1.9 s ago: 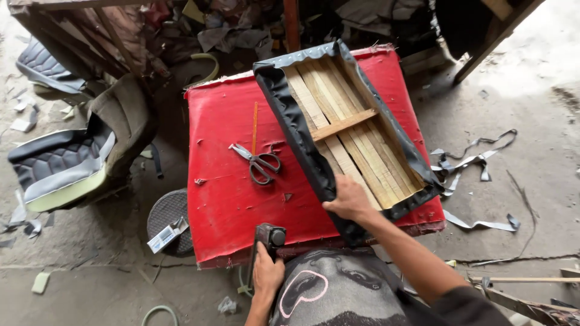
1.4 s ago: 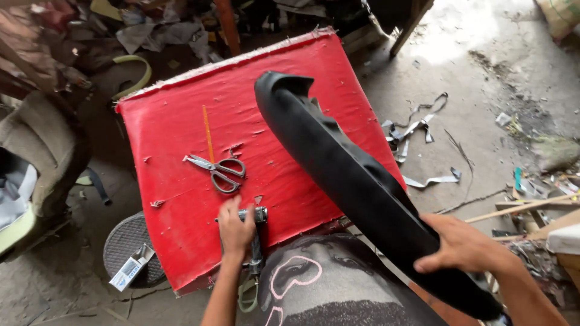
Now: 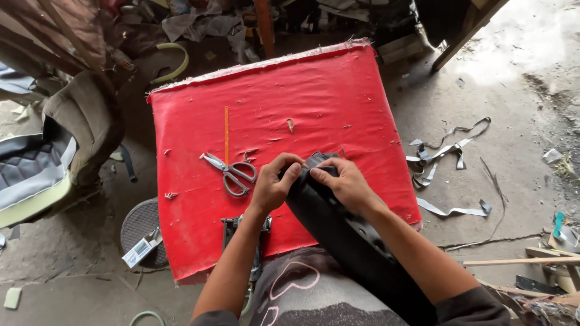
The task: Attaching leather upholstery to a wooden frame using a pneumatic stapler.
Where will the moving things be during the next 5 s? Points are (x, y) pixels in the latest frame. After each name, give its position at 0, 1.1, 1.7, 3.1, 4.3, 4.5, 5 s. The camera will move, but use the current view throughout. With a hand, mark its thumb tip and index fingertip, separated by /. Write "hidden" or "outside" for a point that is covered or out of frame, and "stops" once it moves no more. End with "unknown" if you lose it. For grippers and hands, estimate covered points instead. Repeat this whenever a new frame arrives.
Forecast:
wooden frame with black leather upholstery: (367, 240) (395, 205) (391, 191) (390, 194) (389, 201) (390, 204) (387, 183)
black pneumatic stapler: (246, 237) (246, 237) (241, 238) (279, 250) (230, 235) stops
large scissors: (230, 172) (230, 172) (230, 172) (230, 172) (229, 169) (231, 169) (224, 229)
left hand: (298, 164)/(304, 162) (252, 196)/(254, 192) (247, 255)/(238, 247) (279, 268)/(277, 266) (247, 175)/(229, 180) (248, 176)/(226, 176) (246, 235)/(243, 231)
right hand: (309, 169)/(314, 170) (279, 190)/(294, 193) (279, 212)/(291, 212) (278, 209)/(288, 213) (375, 214)/(401, 215) (372, 211)/(400, 208) (382, 187)/(392, 188)

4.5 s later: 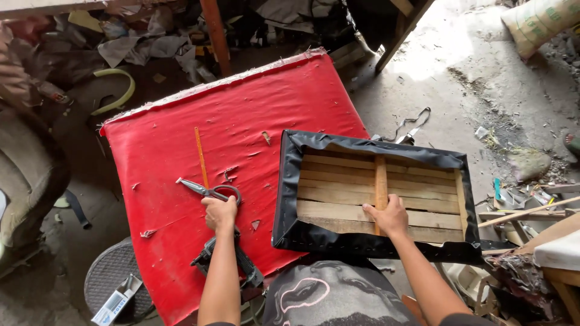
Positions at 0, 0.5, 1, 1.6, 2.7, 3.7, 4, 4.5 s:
wooden frame with black leather upholstery: (378, 197) (373, 178) (361, 158) (363, 163) (384, 160) (406, 156) (424, 156) (451, 158)
large scissors: (212, 193) (228, 256) (270, 275) (290, 261) (322, 253) (348, 230) (376, 213) (407, 191)
left hand: (233, 197)/(210, 201) (247, 258)/(244, 254) (272, 290)/(259, 279) (277, 279)/(279, 253) (308, 259)/(303, 253) (334, 243)/(330, 236) (362, 218)/(356, 211) (391, 198)/(388, 191)
right hand: (363, 207)/(386, 199) (368, 182)/(376, 182) (340, 172)/(344, 158) (316, 246)/(313, 248) (336, 251)/(333, 253) (367, 268)/(366, 265) (393, 279)/(393, 277) (425, 303)/(423, 301)

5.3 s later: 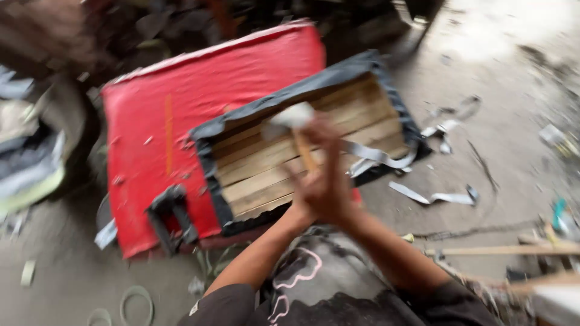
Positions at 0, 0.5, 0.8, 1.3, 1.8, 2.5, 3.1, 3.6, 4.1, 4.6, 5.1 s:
wooden frame with black leather upholstery: (306, 145) (299, 143) (291, 146) (284, 154) (277, 155) (265, 158) (260, 158) (295, 147) (295, 135) (288, 143) (276, 147)
large scissors: (276, 230) (247, 260) (243, 256) (229, 251) (233, 235) (214, 208) (210, 196) (204, 201) (219, 248) (192, 234) (196, 215)
left hand: (332, 192)/(332, 183) (262, 273)/(265, 260) (248, 265)/(259, 248) (240, 259)/(243, 252) (244, 243)/(249, 235) (225, 218)/(228, 212) (219, 201)/(226, 195) (212, 210)/(219, 204) (221, 266)/(234, 250) (188, 250)/(208, 241) (193, 227)/(213, 225)
right hand: (292, 180)/(292, 149) (231, 216)/(241, 212) (228, 214)/(241, 214) (231, 220)/(241, 223) (230, 233)/(243, 233) (228, 254)/(239, 259) (222, 265)/(234, 272) (280, 199)/(332, 190) (290, 185)/(315, 159) (218, 181)/(230, 181) (218, 196)/(227, 206)

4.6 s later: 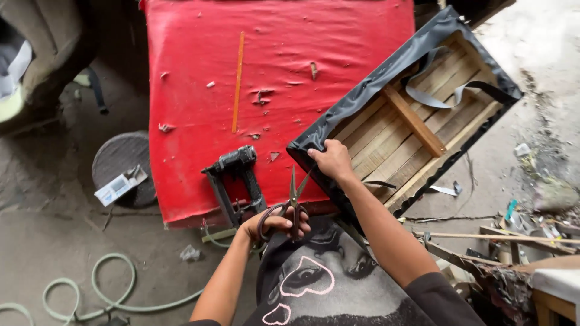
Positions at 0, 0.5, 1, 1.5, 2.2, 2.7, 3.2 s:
wooden frame with black leather upholstery: (410, 125) (413, 128) (415, 124) (421, 129) (421, 129) (423, 131) (428, 131)
large scissors: (290, 208) (305, 189) (303, 203) (324, 210) (335, 207) (345, 184) (342, 185)
left hand: (291, 225)/(307, 217) (306, 202)/(322, 201) (309, 218)/(314, 218) (331, 226)/(334, 226) (341, 223)/(345, 231) (353, 202)/(354, 201) (348, 202)/(352, 201)
right hand: (309, 152)/(319, 154) (325, 170)/(329, 182) (327, 185)/(332, 198) (343, 211)/(351, 223) (350, 218)/(359, 231) (357, 233)/(367, 243) (370, 223)/(373, 243)

